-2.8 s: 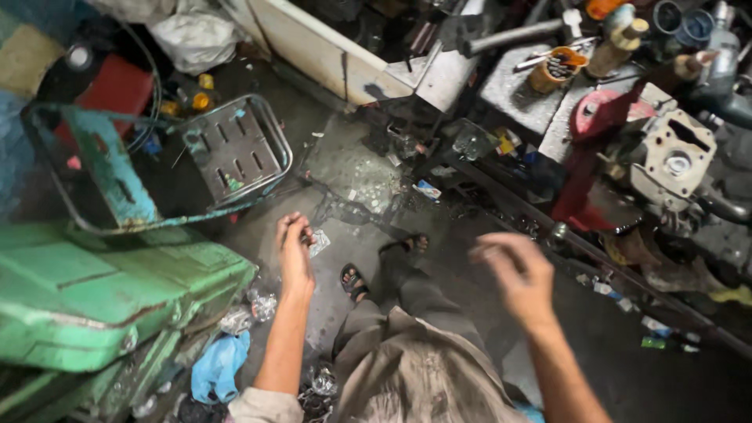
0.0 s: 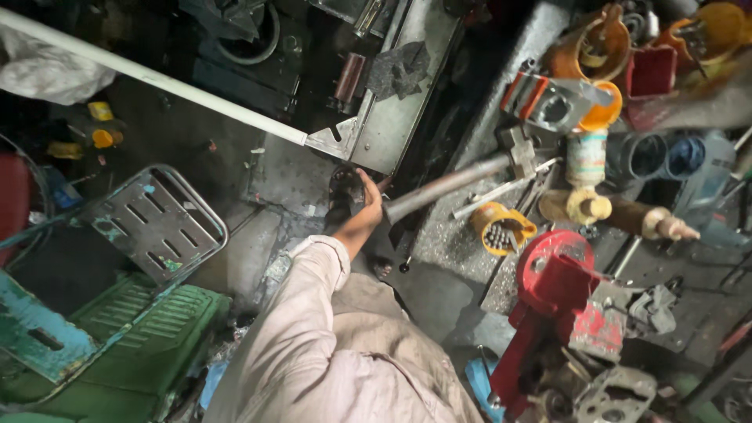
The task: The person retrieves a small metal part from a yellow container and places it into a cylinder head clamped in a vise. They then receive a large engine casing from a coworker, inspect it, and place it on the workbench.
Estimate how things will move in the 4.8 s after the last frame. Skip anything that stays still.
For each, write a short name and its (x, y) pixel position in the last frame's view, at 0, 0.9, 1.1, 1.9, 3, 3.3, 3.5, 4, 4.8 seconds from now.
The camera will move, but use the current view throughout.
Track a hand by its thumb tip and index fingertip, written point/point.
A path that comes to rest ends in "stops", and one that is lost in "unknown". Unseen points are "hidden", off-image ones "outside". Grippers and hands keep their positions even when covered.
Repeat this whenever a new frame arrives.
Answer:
left hand: (350, 151)/(360, 158) (438, 338)/(441, 311) (534, 421)/(577, 405) outside outside outside outside outside outside
right hand: (647, 401)/(676, 405) (571, 381)/(586, 388) (550, 335)/(573, 328) (558, 327)/(551, 309) (575, 340)/(557, 304) (573, 339)/(552, 307) (576, 344)/(554, 316) (577, 357)/(595, 360) outside/(605, 398)

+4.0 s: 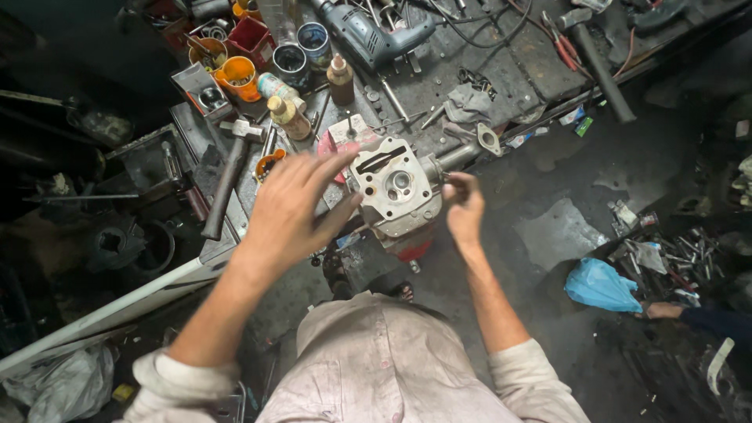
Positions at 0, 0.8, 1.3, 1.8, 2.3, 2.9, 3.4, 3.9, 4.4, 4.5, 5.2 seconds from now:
left hand: (358, 202)/(351, 152) (392, 290)/(400, 276) (375, 294)/(383, 279) (395, 307)/(402, 286) (398, 317)/(403, 295) (444, 311)/(449, 300) (461, 318)/(463, 304) (379, 296)/(375, 295) (253, 244)/(273, 235) (241, 240)/(264, 226) (231, 218)/(241, 221)
right hand: (447, 187)/(449, 174) (423, 193)/(398, 182) (429, 194)/(400, 175) (442, 196)/(407, 181) (490, 166)/(489, 163) (501, 243)/(509, 230) (477, 240)/(489, 230) (461, 193)/(472, 189) (449, 174)/(451, 152) (469, 174)/(471, 152) (548, 186)/(554, 172)

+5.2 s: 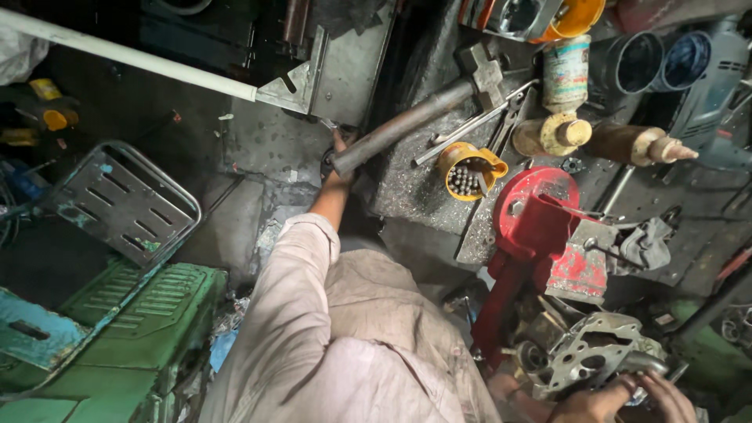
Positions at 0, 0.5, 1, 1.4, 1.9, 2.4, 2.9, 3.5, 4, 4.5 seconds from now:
grey cloth rag: (644, 244) (644, 244) (644, 244) (644, 244) (644, 244) (644, 244) (624, 231) (672, 307) (623, 266) (607, 254)
left hand: (348, 109)/(341, 99) (319, 115)/(334, 113) (338, 186)/(324, 174) (585, 395)/(572, 371) (634, 370)/(605, 339) outside/(625, 418) (595, 361)/(601, 341) (572, 275)/(568, 249) (664, 310)/(653, 279) (609, 292)/(608, 282)
right hand: (623, 377)/(639, 375) (636, 369)/(654, 369) (610, 415)/(619, 412) (617, 409)/outside (613, 398)/(623, 415) (630, 321)/(640, 316) (618, 249)/(634, 240) outside (644, 242)/(627, 237) (633, 250)/(614, 228)

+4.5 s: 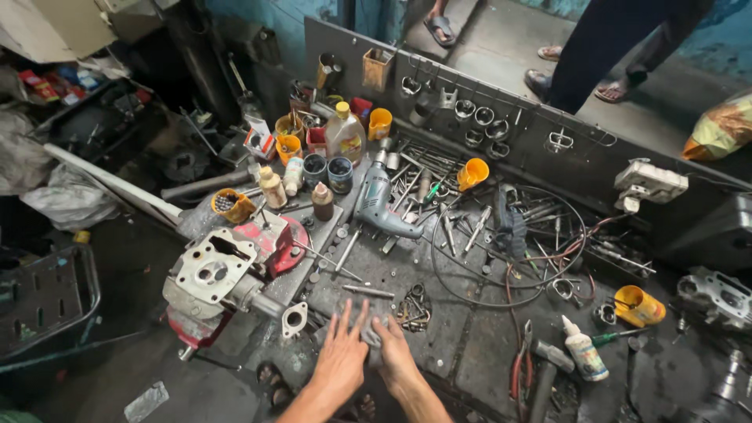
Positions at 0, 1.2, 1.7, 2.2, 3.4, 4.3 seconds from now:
grey cloth rag: (371, 335) (473, 256) stops
left hand: (356, 360)/(358, 350) (283, 331)/(280, 320) (293, 315)/(302, 312) unknown
right hand: (377, 318)/(374, 309) (367, 291)/(367, 270) (316, 323)/(317, 315) (283, 313)/(301, 293) (291, 330)/(293, 326) (296, 341)/(288, 334)

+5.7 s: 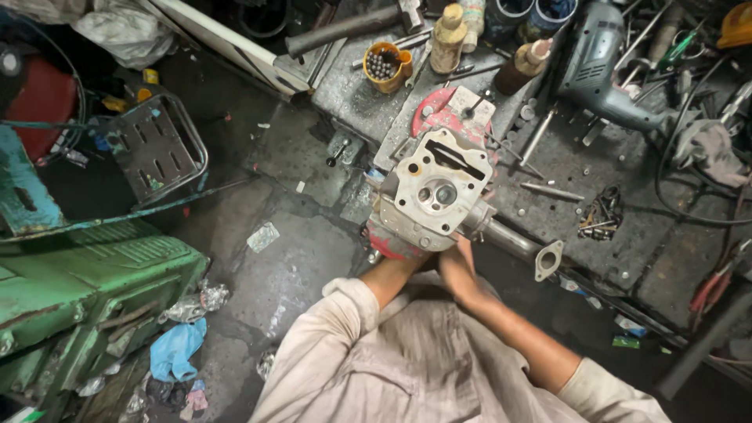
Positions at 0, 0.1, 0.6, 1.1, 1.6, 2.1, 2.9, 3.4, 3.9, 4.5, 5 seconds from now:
right hand: (444, 226)/(440, 210) (449, 229)/(445, 224) (447, 220)/(442, 216) (453, 224)/(448, 217) (454, 222)/(451, 208) (470, 171)/(497, 145) (442, 240)/(444, 233) (458, 239)/(467, 222) (487, 244)/(485, 225) (517, 248)/(495, 232) (520, 244)/(491, 230)

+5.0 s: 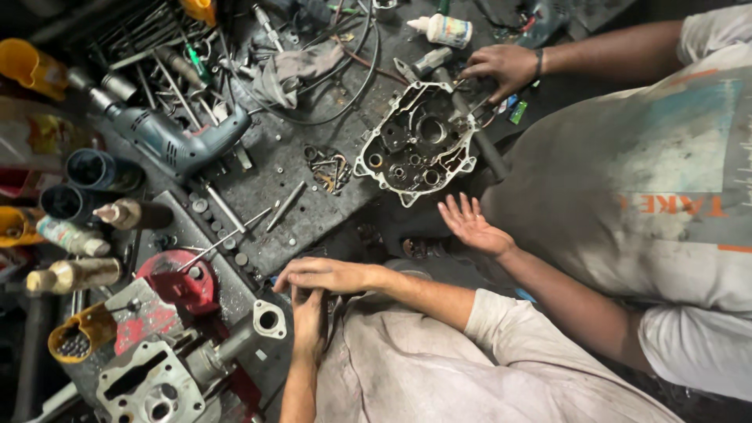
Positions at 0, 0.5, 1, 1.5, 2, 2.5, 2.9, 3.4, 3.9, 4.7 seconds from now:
left hand: (317, 274)/(311, 259) (314, 272)/(309, 258) (314, 273)/(310, 262) (319, 276)/(313, 263) (319, 276)/(317, 265) (329, 271)/(325, 259) (339, 266)/(334, 254) (345, 271)/(340, 266) (347, 293)/(341, 277) (326, 291)/(320, 284)
right hand: (292, 280)/(279, 290) (288, 271)/(274, 285) (286, 271)/(271, 284) (289, 274)/(276, 291) (292, 272)/(279, 292) (304, 263)/(290, 281) (321, 251)/(303, 269) (338, 244)/(317, 262) (352, 242)/(336, 250) (334, 241)/(325, 249)

